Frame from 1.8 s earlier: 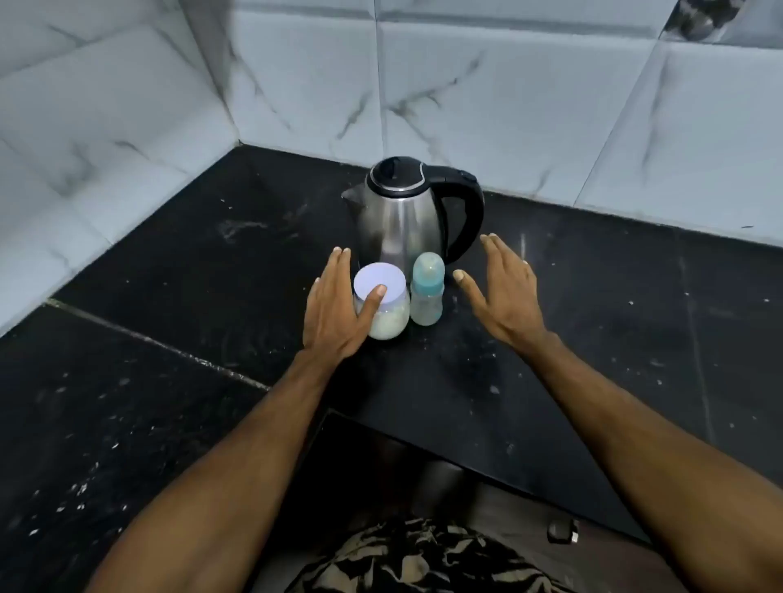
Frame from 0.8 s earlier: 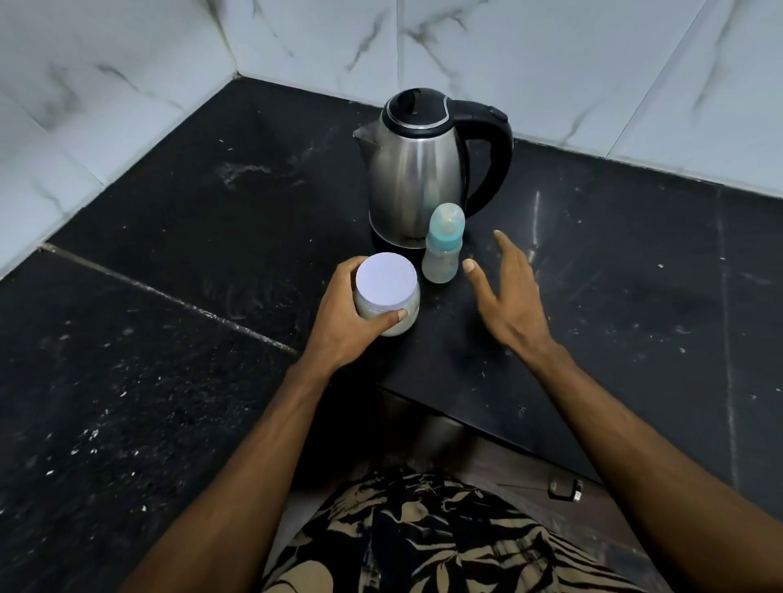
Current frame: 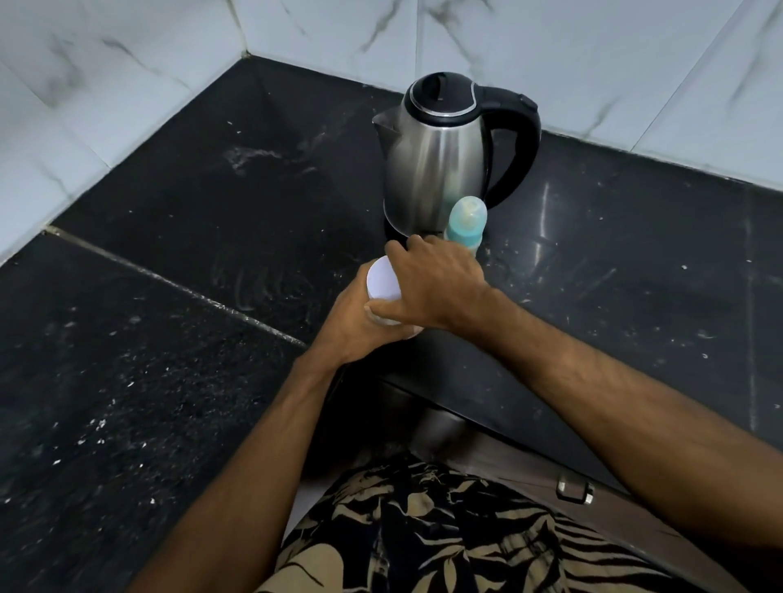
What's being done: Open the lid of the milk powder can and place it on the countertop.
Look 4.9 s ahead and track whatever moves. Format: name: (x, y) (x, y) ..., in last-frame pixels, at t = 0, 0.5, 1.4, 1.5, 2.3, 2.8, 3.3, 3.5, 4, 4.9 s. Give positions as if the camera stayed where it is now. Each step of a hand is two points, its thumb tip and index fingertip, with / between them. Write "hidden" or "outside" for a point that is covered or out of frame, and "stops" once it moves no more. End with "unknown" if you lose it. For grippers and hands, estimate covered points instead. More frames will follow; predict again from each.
clear milk powder jar: (385, 314) (389, 314) (389, 315) (388, 315) (382, 314) (390, 317) (384, 314) (382, 314) (389, 315) (402, 295)
lavender jar lid: (387, 280) (393, 285) (394, 283) (395, 282) (393, 282) (395, 278) (394, 280) (395, 279) (396, 278) (445, 272)
left hand: (425, 330)/(408, 265) (418, 327)/(397, 278) (419, 331)/(400, 270) (416, 331)/(399, 272) (413, 332)/(396, 269) (419, 334)/(392, 263) (419, 331)/(401, 265) (420, 335)/(395, 265) (421, 334)/(400, 265) (423, 334)/(408, 270)
right hand: (365, 299)/(393, 253) (381, 309)/(375, 253) (392, 315)/(374, 245) (389, 317)/(374, 241) (381, 316)/(376, 236) (379, 309)/(393, 229) (389, 312)/(376, 235) (385, 317)/(383, 235) (380, 307)/(390, 236) (434, 297)/(448, 241)

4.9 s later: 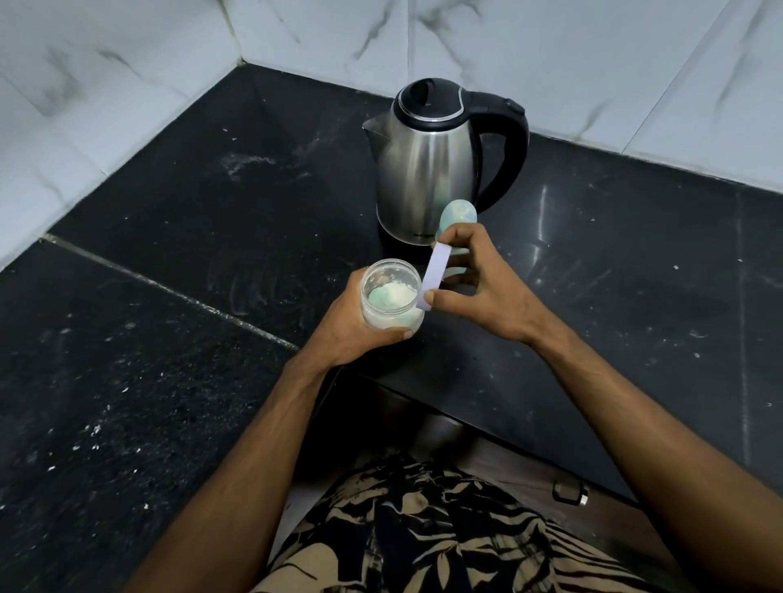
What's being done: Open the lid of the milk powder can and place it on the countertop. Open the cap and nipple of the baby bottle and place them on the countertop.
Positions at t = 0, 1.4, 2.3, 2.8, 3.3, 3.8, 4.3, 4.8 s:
lavender jar lid: (434, 275) (458, 361) stops
translucent baby bottle: (454, 267) (454, 267) (488, 282) (487, 300) stops
clear dome bottle cap: (459, 214) (459, 214) (493, 239) (508, 264) (521, 254) (608, 246) (617, 273) (621, 273)
bottle nipple with teal ring: (455, 238) (455, 238) (489, 258) (499, 284) (496, 280) (493, 277) (494, 276) (504, 274)
left hand: (415, 337)/(399, 273) (411, 298)/(364, 239) (511, 265)/(490, 229) (520, 307)/(503, 258) (520, 303)/(498, 271) (516, 309)/(497, 275) (517, 309)/(497, 271) (513, 296)/(502, 279)
right hand: (423, 299)/(437, 244) (460, 382)/(471, 325) (506, 275)/(521, 237) (485, 282)/(503, 241) (494, 268)/(511, 227) (582, 250)/(614, 227) (587, 282)/(623, 251) (479, 288)/(506, 252)

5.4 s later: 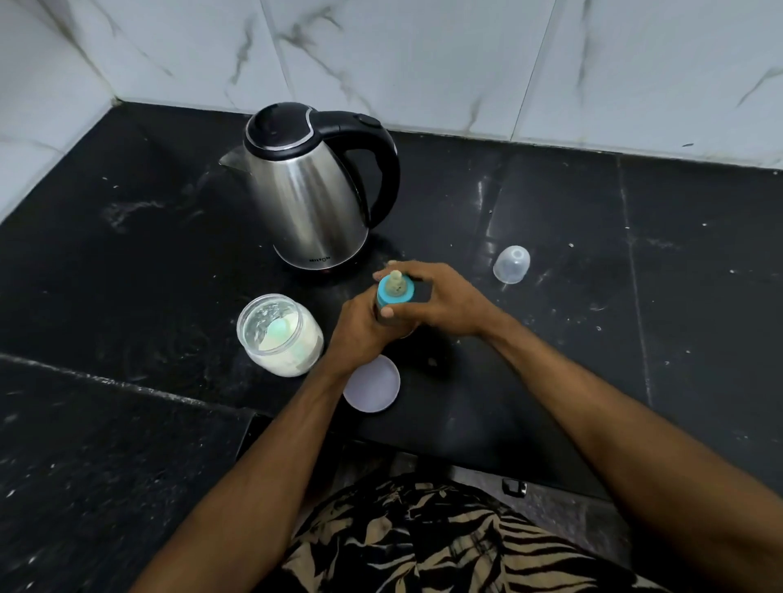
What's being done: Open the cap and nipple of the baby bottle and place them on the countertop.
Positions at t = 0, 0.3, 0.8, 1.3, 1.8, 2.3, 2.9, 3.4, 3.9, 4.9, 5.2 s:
bottle nipple with teal ring: (395, 289) (395, 289) (395, 287) (394, 288) (394, 289) (413, 269) (507, 294) (521, 304) (518, 304) (516, 331) (516, 331)
left hand: (411, 323)/(403, 294) (416, 316)/(407, 288) (416, 315)/(405, 281) (410, 317)/(405, 287) (412, 316)/(405, 287) (419, 321)/(403, 283) (415, 326)/(404, 297) (415, 325)/(402, 294) (418, 325)/(402, 292) (407, 358)/(363, 294) (398, 370)/(357, 311)
right hand: (382, 313)/(380, 278) (372, 306)/(397, 259) (374, 306)/(398, 251) (384, 310)/(397, 251) (374, 314)/(394, 251) (398, 289)/(420, 234) (495, 307)/(515, 259) (515, 322)/(522, 268) (510, 327)/(528, 265) (497, 344)/(518, 281) (493, 328)/(529, 284)

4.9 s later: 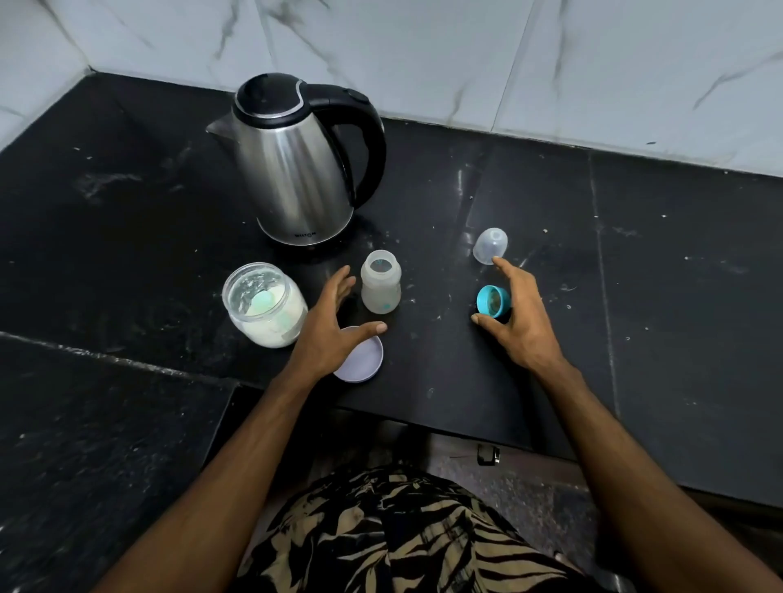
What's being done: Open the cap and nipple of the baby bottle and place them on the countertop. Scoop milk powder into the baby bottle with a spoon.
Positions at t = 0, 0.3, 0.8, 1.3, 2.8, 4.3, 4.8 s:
clear milk powder jar: (266, 306) (266, 306) (266, 306) (264, 305) (254, 320) stops
mint green measuring scoop: (262, 300) (262, 300) (262, 300) (262, 300) (256, 321) (258, 326) (263, 334)
left hand: (390, 328)/(347, 270) (381, 339)/(342, 285) (291, 350)/(279, 346) (286, 335)/(227, 285) (294, 342)/(245, 288) (297, 345)/(242, 294) (298, 346)/(238, 295)
right hand: (475, 319)/(496, 259) (471, 301)/(506, 261) (364, 336)/(371, 308) (297, 293)/(294, 283) (270, 301)/(264, 299) (267, 300)/(267, 308) (268, 316)/(265, 313)

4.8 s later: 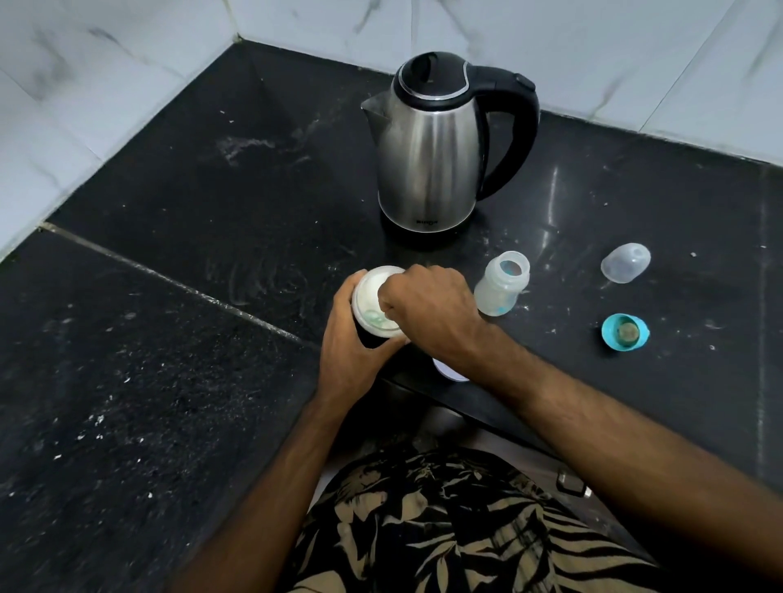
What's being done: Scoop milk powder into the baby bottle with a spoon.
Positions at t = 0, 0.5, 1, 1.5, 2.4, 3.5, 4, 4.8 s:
mint green measuring scoop: (376, 315) (377, 308) (383, 311) (384, 321) (385, 285) (390, 275) (383, 296) (375, 285)
right hand: (395, 301)/(390, 297) (405, 295)/(398, 295) (405, 288)/(403, 292) (394, 301)/(387, 290) (412, 270)/(408, 271) (418, 264)/(420, 259) (405, 287)/(402, 282) (405, 275)/(404, 270)

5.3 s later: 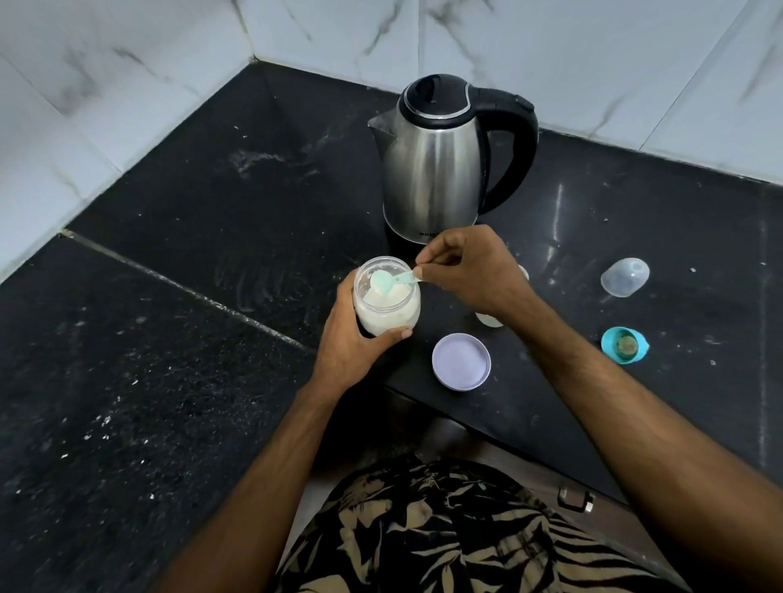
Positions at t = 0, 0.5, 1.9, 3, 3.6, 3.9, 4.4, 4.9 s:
translucent baby bottle: (495, 312) (495, 312) (511, 295) stops
mint green measuring scoop: (389, 281) (440, 245) (529, 270) (515, 278) (511, 276) stops
left hand: (411, 332)/(367, 270) (432, 298)/(370, 230) (522, 310)/(498, 270) stops
right hand: (417, 271)/(421, 268) (476, 240)/(477, 238) (562, 264)/(568, 256) (535, 273)/(520, 268) (523, 282)/(517, 273) (525, 277)/(521, 269) (525, 277)/(519, 270) (522, 283)/(517, 274)

